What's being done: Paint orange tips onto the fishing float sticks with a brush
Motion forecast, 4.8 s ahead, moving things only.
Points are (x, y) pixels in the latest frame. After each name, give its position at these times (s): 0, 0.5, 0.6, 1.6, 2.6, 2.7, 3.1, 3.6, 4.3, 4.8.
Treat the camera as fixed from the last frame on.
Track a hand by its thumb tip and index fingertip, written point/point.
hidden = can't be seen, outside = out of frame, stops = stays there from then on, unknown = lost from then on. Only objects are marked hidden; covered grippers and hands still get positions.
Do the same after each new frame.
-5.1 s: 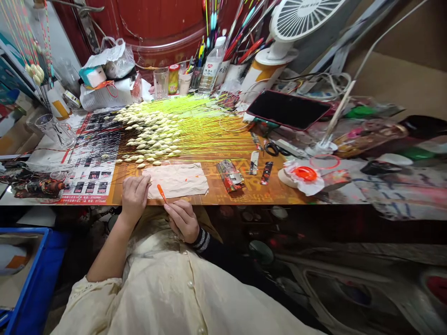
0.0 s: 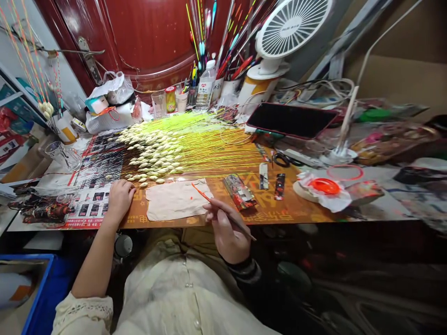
orange-tipped paintbrush: (222, 210) (222, 215) (224, 216) (219, 211) (219, 214) (219, 214) (218, 213) (220, 194) (430, 212) (416, 186)
fishing float with cream body and thin yellow stem: (143, 185) (109, 196) (106, 197) (156, 207) (155, 209) (155, 209) (153, 208) (147, 198) (154, 197) (157, 195)
left hand: (134, 188)/(133, 189) (104, 192)/(105, 189) (93, 205)/(94, 200) (107, 215)/(117, 207) (107, 216)/(117, 209) (107, 215)/(117, 209) (103, 215)/(112, 209) (176, 205)/(183, 193) (200, 193)/(203, 186) (201, 191)/(205, 184)
right hand: (220, 212)/(213, 201) (218, 217)/(211, 204) (220, 219)/(213, 205) (211, 218)/(213, 203) (210, 220)/(212, 204) (210, 221)/(212, 205) (210, 219)/(211, 204) (217, 206)/(217, 188) (413, 201)/(381, 190) (385, 174)/(362, 179)

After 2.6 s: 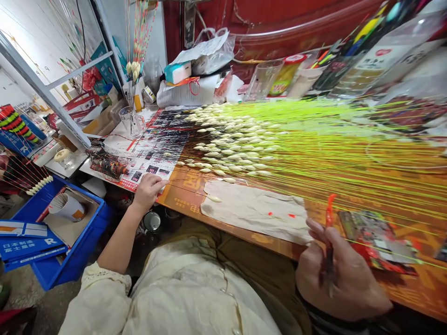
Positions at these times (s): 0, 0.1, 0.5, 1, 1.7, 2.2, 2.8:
orange-tipped paintbrush: (329, 244) (329, 244) (329, 243) (358, 222) hidden hidden hidden
fishing float with cream body and thin yellow stem: (214, 198) (215, 199) (212, 197) (216, 184) (226, 185) (233, 185) (236, 185)
left hand: (159, 184)/(170, 182) (159, 184)/(170, 183) (155, 182)/(165, 180) (251, 205)/(274, 196) (298, 206)/(310, 199) (302, 204)/(316, 197) (303, 203)/(317, 197)
right hand: (301, 243)/(328, 227) (299, 244)/(328, 229) (301, 242)/(327, 227) (333, 234)/(361, 211) unknown

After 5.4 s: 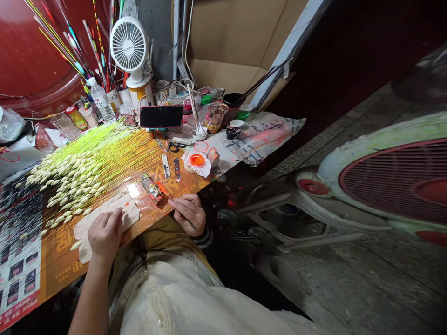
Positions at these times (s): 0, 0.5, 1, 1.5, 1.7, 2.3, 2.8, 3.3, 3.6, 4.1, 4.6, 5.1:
orange-tipped paintbrush: hidden hidden hidden (165, 213) (164, 214) (165, 215) (163, 220) (155, 221) (154, 220) (158, 220) (149, 230) (147, 229)

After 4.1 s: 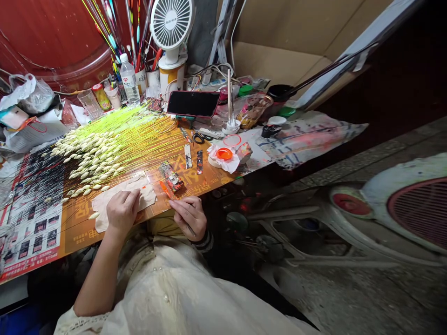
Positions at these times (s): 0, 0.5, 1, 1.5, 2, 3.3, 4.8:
orange-tipped paintbrush: (175, 204) (165, 211) (163, 210) (164, 210) (165, 212) (155, 214) (147, 220)
left hand: (139, 195)/(140, 192) (139, 197)/(140, 192) (139, 197)/(140, 194) (139, 197)/(140, 193) (138, 199)/(138, 195) (122, 207)/(123, 203) (122, 208)/(123, 203)
right hand: (176, 210)/(172, 202) (169, 220)/(161, 211) (166, 220)/(159, 209) (166, 219)/(159, 208) (168, 220)/(162, 211) (160, 223)/(152, 215) (151, 227)/(142, 220)

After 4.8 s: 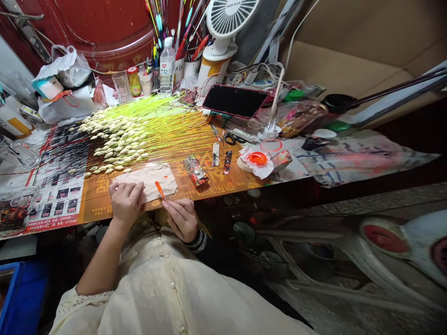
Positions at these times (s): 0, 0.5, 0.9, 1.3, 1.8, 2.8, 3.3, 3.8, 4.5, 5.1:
orange-tipped paintbrush: (168, 204) (168, 205) (160, 207) (158, 208) (161, 207) (149, 210) (152, 212) (143, 213) stops
fishing float with cream body and thin yellow stem: (115, 185) (114, 185) (111, 188) (111, 188) (110, 188) (108, 190) (107, 191) (102, 193) stops
left hand: (143, 189)/(145, 184) (141, 189)/(143, 184) (138, 191)/(139, 186) (138, 191)/(139, 186) (137, 191)/(139, 187) (131, 193)/(134, 188) (129, 194)/(130, 188) (124, 196)/(126, 190) (124, 197)/(126, 190) (121, 198)/(122, 189)
right hand: (169, 212)/(164, 202) (170, 215)/(165, 205) (163, 216)/(156, 206) (162, 214)/(154, 205) (163, 215)/(157, 206) (153, 217)/(144, 208) (155, 219)/(148, 211) (147, 220)/(137, 213) stops

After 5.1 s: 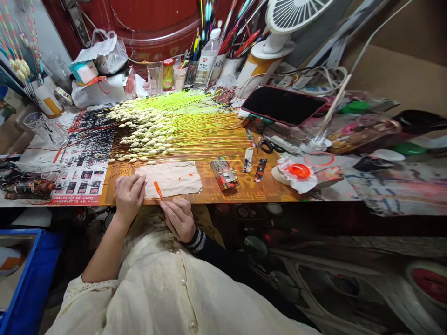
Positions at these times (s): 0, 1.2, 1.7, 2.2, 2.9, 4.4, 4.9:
orange-tipped paintbrush: (165, 204) (157, 204) (157, 204) (157, 203) (159, 205) (159, 221) (194, 197)
right hand: (167, 214)/(160, 203) (159, 212)/(152, 203) (158, 212)/(152, 202) (158, 212)/(152, 202) (161, 214)/(155, 204) (159, 219)/(151, 216) (193, 211)/(190, 198)

